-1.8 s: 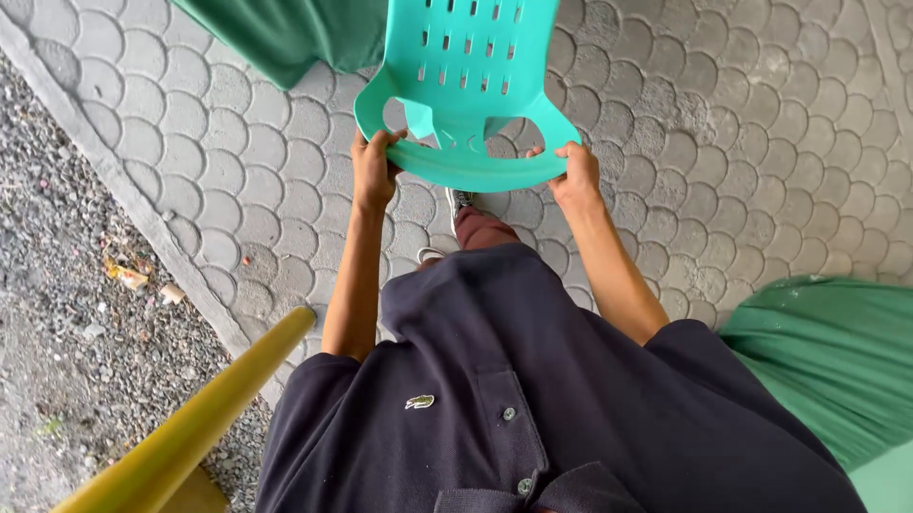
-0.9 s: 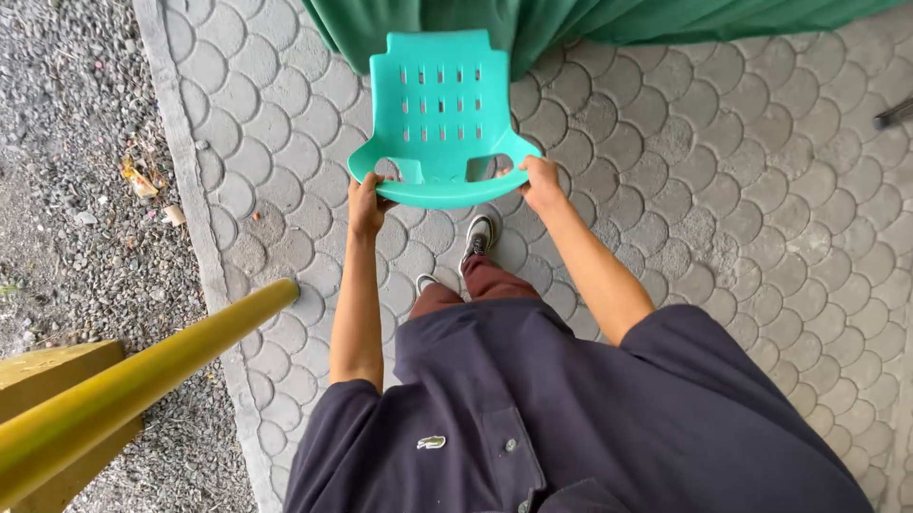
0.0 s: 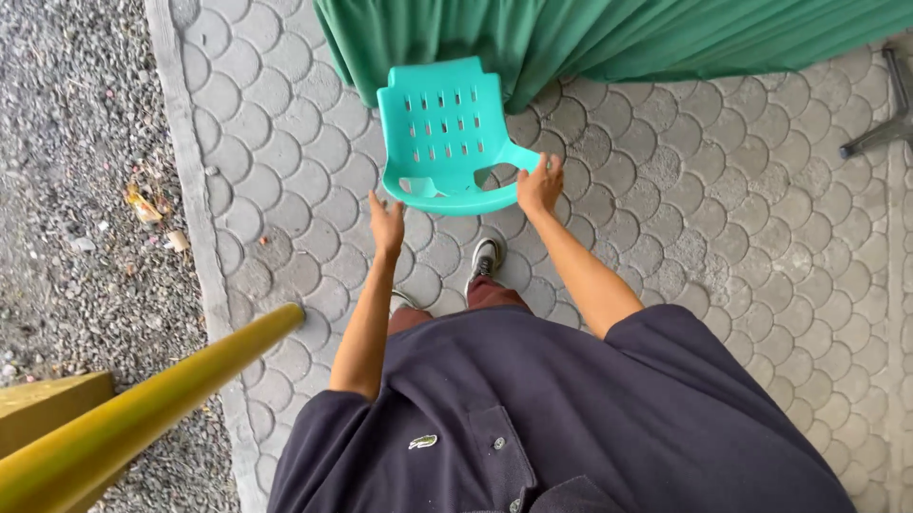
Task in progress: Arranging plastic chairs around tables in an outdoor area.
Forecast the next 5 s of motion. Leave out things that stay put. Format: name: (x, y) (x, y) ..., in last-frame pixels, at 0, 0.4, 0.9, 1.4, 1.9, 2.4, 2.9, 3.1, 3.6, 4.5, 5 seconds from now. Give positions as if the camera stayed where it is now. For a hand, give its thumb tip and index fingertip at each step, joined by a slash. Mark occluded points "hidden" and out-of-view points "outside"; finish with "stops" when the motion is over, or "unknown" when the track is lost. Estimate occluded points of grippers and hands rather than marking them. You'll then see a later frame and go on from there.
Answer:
left hand: (399, 202)/(371, 192) (235, 236)/(228, 219) (161, 77)/(169, 70) outside outside outside outside outside outside outside outside
right hand: (522, 171)/(540, 156) (352, 200)/(343, 192) (257, 31)/(252, 25) outside outside outside outside outside outside outside outside

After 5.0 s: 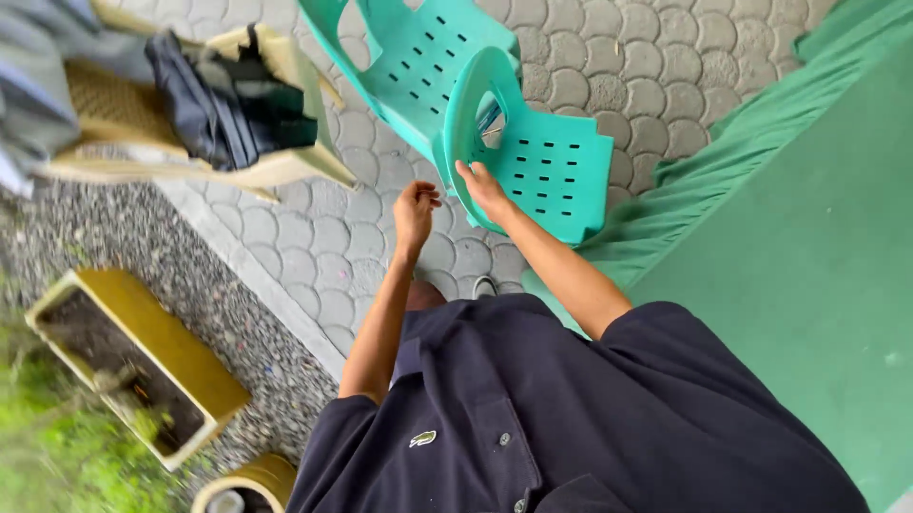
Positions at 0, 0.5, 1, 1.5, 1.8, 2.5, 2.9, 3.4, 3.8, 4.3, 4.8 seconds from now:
turquoise plastic chair: (528, 164) (536, 136) (494, 193) (422, 262) (378, 273) (332, 233) (314, 237) (309, 227) (320, 225) (291, 226) (265, 225)
turquoise plastic chair: hidden hidden hidden (366, 232) (328, 237) hidden hidden hidden hidden hidden hidden
left hand: (424, 195)/(434, 188) (455, 165)/(464, 151) (439, 200)/(435, 193) (377, 233)/(368, 233) (341, 224)/(336, 221) (244, 184)/(248, 182) (276, 197)/(242, 157) (261, 205)/(253, 164) (286, 225)/(272, 221) (208, 244)/(226, 226) (186, 223)/(198, 238)
right hand: (457, 162)/(467, 168) (483, 147)/(480, 180) (442, 203)/(435, 236) (391, 275)/(380, 305) (336, 274)/(331, 297) (289, 256)/(295, 262) (352, 299)/(370, 304) (311, 294)/(315, 296) (314, 293)/(319, 296) (289, 297)/(299, 306) (261, 289)/(266, 298)

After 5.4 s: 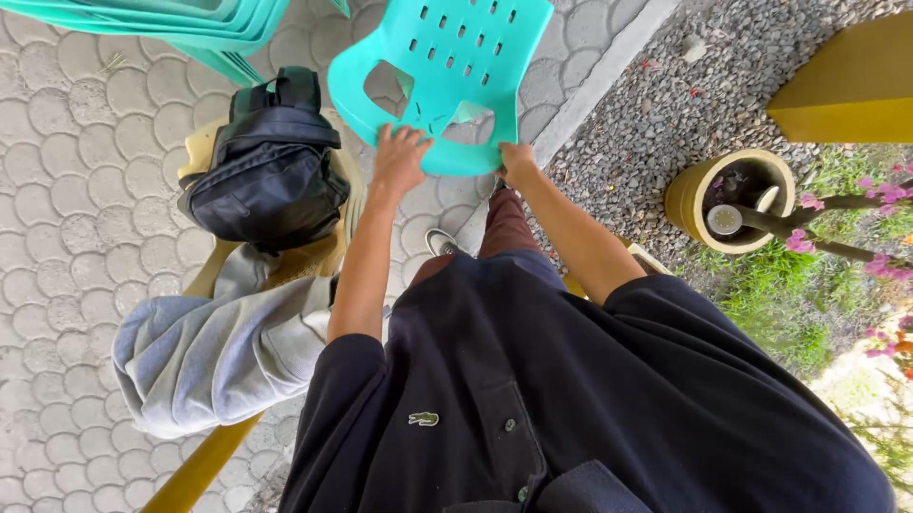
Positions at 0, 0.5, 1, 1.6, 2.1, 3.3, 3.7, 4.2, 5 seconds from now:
turquoise plastic chair: (445, 68) (456, 6) outside outside outside outside outside outside hidden
turquoise plastic chair: hidden hidden hidden (469, 21) outside hidden hidden hidden hidden
left hand: (425, 171)/(433, 143) (433, 90)/(397, 38) (413, 84)/(395, 66) (382, 37)/(359, 23) outside outside outside outside unknown
right hand: (501, 140)/(512, 148) (464, 80)/(471, 85) (455, 59)/(485, 86) outside outside outside outside outside unknown

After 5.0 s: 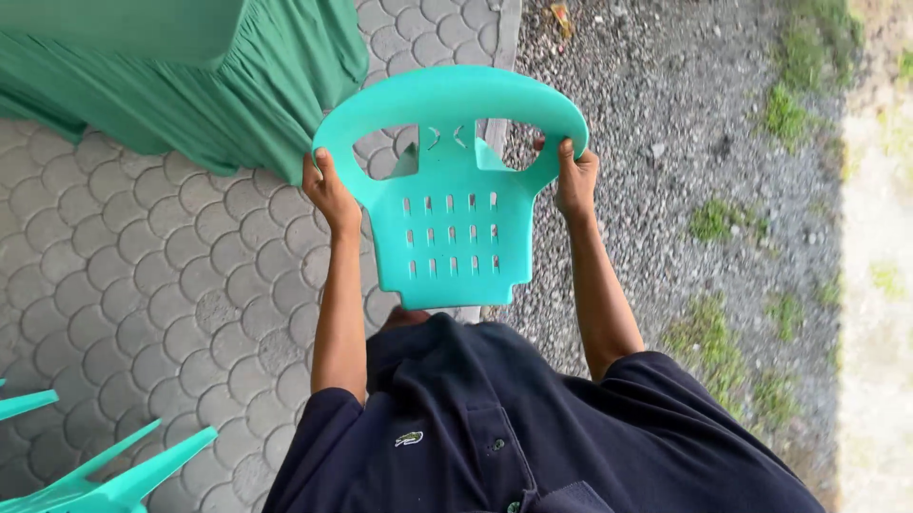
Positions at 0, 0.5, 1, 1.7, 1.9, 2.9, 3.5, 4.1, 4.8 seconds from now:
turquoise plastic chair: (451, 197) outside outside outside outside outside outside outside outside
left hand: (325, 153)/(334, 150) outside outside outside outside outside outside outside outside
right hand: (563, 134)/(547, 145) outside outside outside outside outside outside outside outside

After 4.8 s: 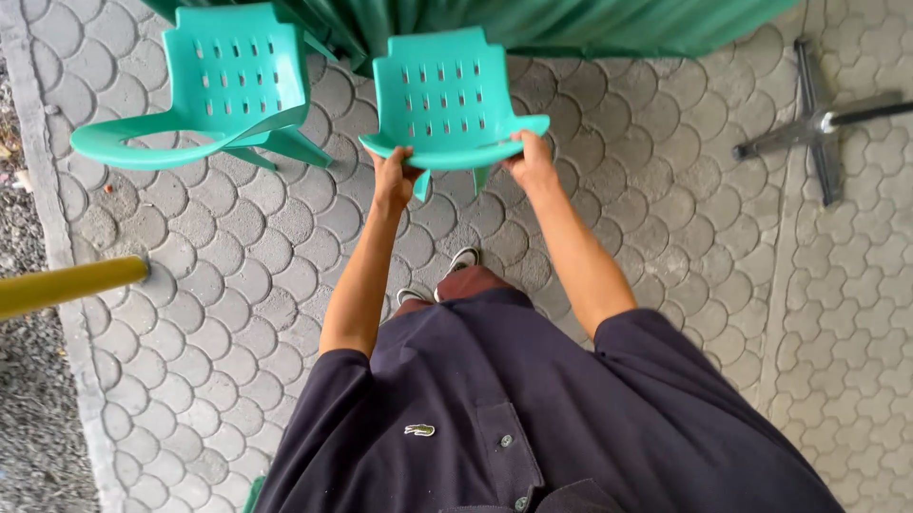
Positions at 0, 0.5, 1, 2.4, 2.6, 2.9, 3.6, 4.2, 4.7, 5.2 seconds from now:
turquoise plastic chair: (447, 114) (440, 98) (447, 109) (457, 92) (457, 92) (457, 92) (457, 92) (457, 92) hidden hidden
left hand: (406, 150)/(378, 137) (394, 149)/(358, 140) (412, 175)/(376, 145) (16, 343)/(27, 347) outside outside outside outside outside outside
right hand: (512, 134)/(516, 136) (493, 146)/(504, 151) (500, 158)/(545, 149) (54, 256)/(44, 256) outside outside outside outside outside outside

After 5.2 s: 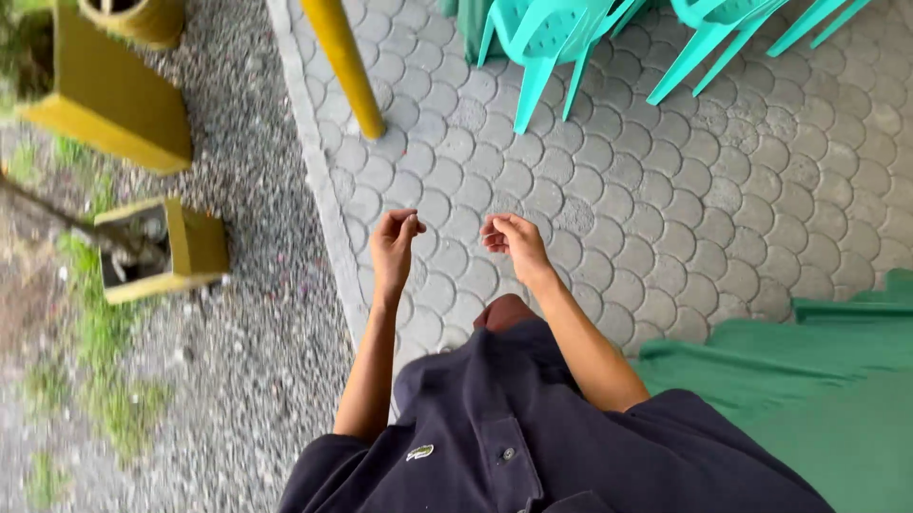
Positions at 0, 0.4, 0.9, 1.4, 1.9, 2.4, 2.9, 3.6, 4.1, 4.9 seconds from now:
left hand: (413, 218)/(417, 215) (404, 31)/(411, 41) outside outside outside outside outside outside outside outside
right hand: (497, 220)/(489, 220) (497, 60)/(492, 61) outside outside outside outside outside outside outside outside

